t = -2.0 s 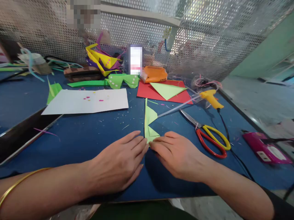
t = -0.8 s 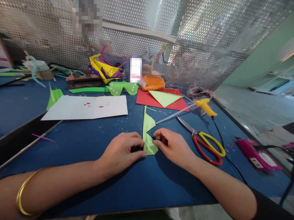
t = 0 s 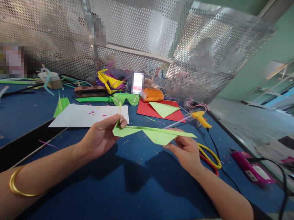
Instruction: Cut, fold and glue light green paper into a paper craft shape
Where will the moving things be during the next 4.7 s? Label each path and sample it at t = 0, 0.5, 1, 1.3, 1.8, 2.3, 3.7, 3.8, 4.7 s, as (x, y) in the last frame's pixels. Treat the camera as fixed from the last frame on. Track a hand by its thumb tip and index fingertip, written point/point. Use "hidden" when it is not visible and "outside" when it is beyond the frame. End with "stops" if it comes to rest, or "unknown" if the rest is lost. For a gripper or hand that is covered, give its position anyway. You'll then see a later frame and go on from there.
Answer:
light green folded paper glasses: (146, 131) (141, 137) (137, 144) (140, 150) (140, 151) (142, 151) stops
left hand: (122, 117)/(120, 123) (132, 128)/(130, 122) (135, 134)/(133, 130) (139, 139)/(136, 134) (139, 140)/(137, 135) (130, 135)/(137, 131) (147, 187)/(150, 178) (148, 184)/(150, 180) (146, 173)/(144, 183)
right hand: (163, 145)/(164, 141) (168, 148)/(161, 145) (159, 162)/(155, 148) (163, 169)/(153, 162) (163, 169)/(153, 163) (160, 170)/(151, 164) (155, 178)/(153, 181) (154, 177)/(152, 178) (151, 175)/(153, 178)

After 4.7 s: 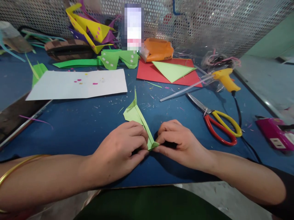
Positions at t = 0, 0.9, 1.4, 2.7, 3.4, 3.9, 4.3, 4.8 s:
light green folded paper glasses: (143, 124) (158, 124) (158, 123) (157, 122) (152, 122) (158, 122) stops
left hand: (148, 146)/(147, 154) (147, 145)/(145, 148) (145, 140)/(146, 145) (145, 139)/(142, 143) (144, 142)/(140, 150) (148, 146)/(146, 151) (146, 146)/(146, 151) (146, 144)/(146, 150)
right hand: (154, 146)/(157, 149) (157, 150)/(157, 150) (156, 144)/(161, 149) (156, 140)/(164, 145) (158, 146)/(161, 154) (161, 152)/(155, 153) (160, 151)/(156, 153) (157, 147)/(159, 153)

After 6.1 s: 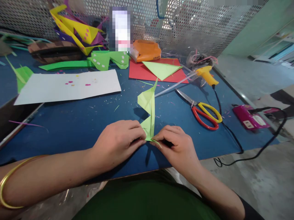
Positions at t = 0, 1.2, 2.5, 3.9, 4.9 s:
left hand: (144, 139)/(143, 142) (144, 138)/(145, 143) (146, 136)/(141, 141) (149, 138)/(153, 137) (142, 149)/(141, 150)
right hand: (156, 141)/(154, 145) (155, 140)/(156, 146) (155, 136)/(156, 143) (164, 143)/(158, 139) (156, 155)/(149, 144)

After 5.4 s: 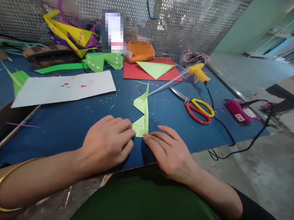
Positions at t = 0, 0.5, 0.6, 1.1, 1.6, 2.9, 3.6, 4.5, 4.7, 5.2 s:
light green folded paper glasses: (146, 114) (136, 109) (135, 99) (109, 61) (116, 74) (118, 76) (122, 73) (131, 95) (136, 103) (134, 103)
left hand: (131, 136)/(131, 139) (133, 112)/(124, 124) (132, 104)/(123, 121) (129, 70)/(129, 76) (134, 79)/(135, 86) (125, 70)/(127, 80) (130, 73)/(134, 81) (142, 92)/(141, 99) (147, 104)/(147, 109) (144, 102)/(145, 107)
right hand: (153, 146)/(144, 139) (143, 140)/(138, 137) (144, 131)/(139, 128) (139, 74)/(138, 79) (134, 88)/(140, 98) (136, 89)/(137, 81) (136, 84)/(137, 95) (140, 83)/(137, 84) (138, 88)/(141, 86) (139, 90)/(143, 91)

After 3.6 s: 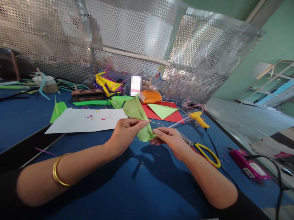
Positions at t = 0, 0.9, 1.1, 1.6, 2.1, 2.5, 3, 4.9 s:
light green folded paper glasses: (142, 119) (147, 137) (150, 144) (147, 144) (146, 146) (147, 143) (159, 121) (147, 124)
yellow hot glue gun: (198, 118) (198, 118) (198, 118) (198, 118) (198, 118) (198, 118) (198, 118) (219, 109)
left hand: (150, 122)/(151, 126) (156, 136)/(154, 142) (159, 147)/(158, 151) (157, 144)/(156, 149) (158, 146)/(155, 153) (156, 147)/(152, 154) unknown
right hand: (152, 129)/(150, 136) (155, 129)/(152, 128) (154, 133)/(155, 129) (154, 133)/(157, 134) (156, 128)/(157, 130) (156, 129)/(157, 131) (170, 117)/(169, 119) (207, 110)/(206, 108)

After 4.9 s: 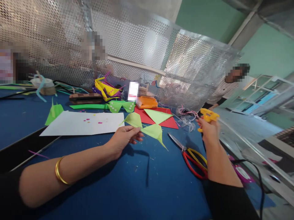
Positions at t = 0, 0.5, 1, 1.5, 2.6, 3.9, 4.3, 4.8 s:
light green folded paper glasses: (143, 129) (146, 135) (145, 136) (143, 136) (144, 136) (133, 125) (137, 121) (139, 121)
yellow hot glue gun: (209, 116) (169, 126) (166, 128) (163, 129) (162, 130) (192, 120) (186, 120) (192, 125)
left hand: (143, 127)/(142, 134) (147, 132)/(145, 141) (146, 134)/(144, 141) (140, 134)/(141, 137) (145, 134)/(143, 140) (136, 125)/(133, 130) (138, 121)/(137, 124) (140, 123)/(139, 126)
right hand: (198, 117)/(198, 115) (158, 132)/(161, 127) (153, 135)/(157, 129) (153, 137)/(155, 132) (152, 138)/(154, 131) (188, 122)/(191, 120) (182, 123)/(180, 118) (144, 124)/(144, 126)

